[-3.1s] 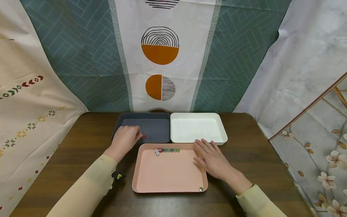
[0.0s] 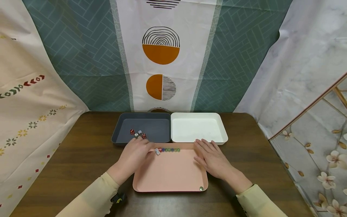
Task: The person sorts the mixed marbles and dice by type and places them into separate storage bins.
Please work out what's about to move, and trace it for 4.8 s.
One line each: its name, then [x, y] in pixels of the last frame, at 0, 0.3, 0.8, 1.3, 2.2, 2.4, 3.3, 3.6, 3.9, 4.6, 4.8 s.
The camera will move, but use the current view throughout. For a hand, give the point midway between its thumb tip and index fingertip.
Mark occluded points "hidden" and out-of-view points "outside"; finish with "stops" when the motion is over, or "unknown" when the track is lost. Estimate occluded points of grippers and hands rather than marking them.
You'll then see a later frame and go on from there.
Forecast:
white die: [158, 153] [158, 153] [158, 153] [158, 153] [158, 155] [157, 156] [154, 140] [153, 134] stops
left hand: [152, 150] [154, 152] [155, 154] [156, 153] [157, 156] [156, 156] [152, 141] [150, 136] stops

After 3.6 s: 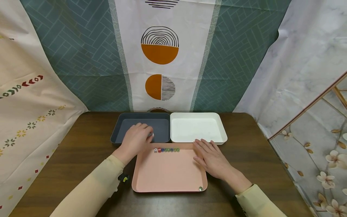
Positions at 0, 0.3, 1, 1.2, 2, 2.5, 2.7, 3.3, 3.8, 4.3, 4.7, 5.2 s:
left hand: [150, 136] [148, 134] [147, 135] [147, 136] [148, 135] [150, 136] [151, 137] [153, 147] [154, 151] stops

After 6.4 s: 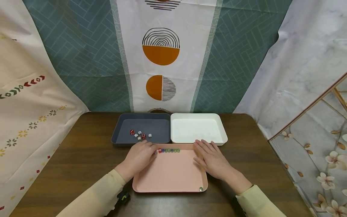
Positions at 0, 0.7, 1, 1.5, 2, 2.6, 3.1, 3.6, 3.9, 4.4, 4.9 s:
white die: [156, 151] [156, 151] [155, 150] [153, 144] [151, 138] hidden hidden hidden hidden hidden hidden
left hand: [155, 152] [155, 152] [154, 151] [150, 147] [148, 140] stops

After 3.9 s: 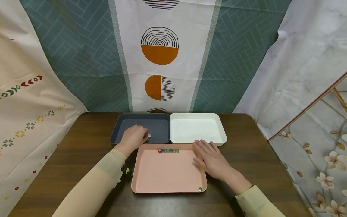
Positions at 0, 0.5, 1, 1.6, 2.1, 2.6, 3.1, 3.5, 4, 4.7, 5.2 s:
left hand: [144, 140] [144, 139] [145, 139] [148, 137] [151, 142] [155, 150] [156, 152] [158, 152] [158, 153] [157, 152] [153, 151]

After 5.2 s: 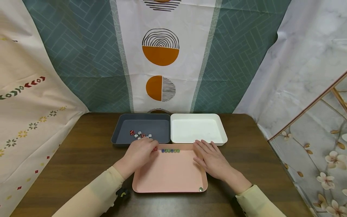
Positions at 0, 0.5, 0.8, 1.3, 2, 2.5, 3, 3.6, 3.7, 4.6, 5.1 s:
red die: [155, 149] [151, 137] [150, 134] [150, 137] stops
left hand: [154, 151] [149, 141] [149, 138] [149, 139] [148, 139] [148, 140] [143, 149] [138, 157] [138, 159] [143, 148] [144, 150]

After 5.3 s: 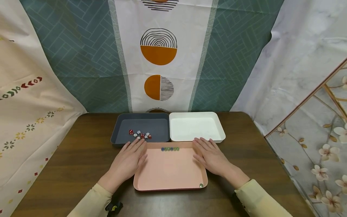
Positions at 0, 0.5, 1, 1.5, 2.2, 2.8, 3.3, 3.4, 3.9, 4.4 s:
right hand: [192, 149] [192, 149] [196, 165] [199, 180] [201, 184] [202, 181] [194, 167] [194, 159] [197, 137] [193, 136]

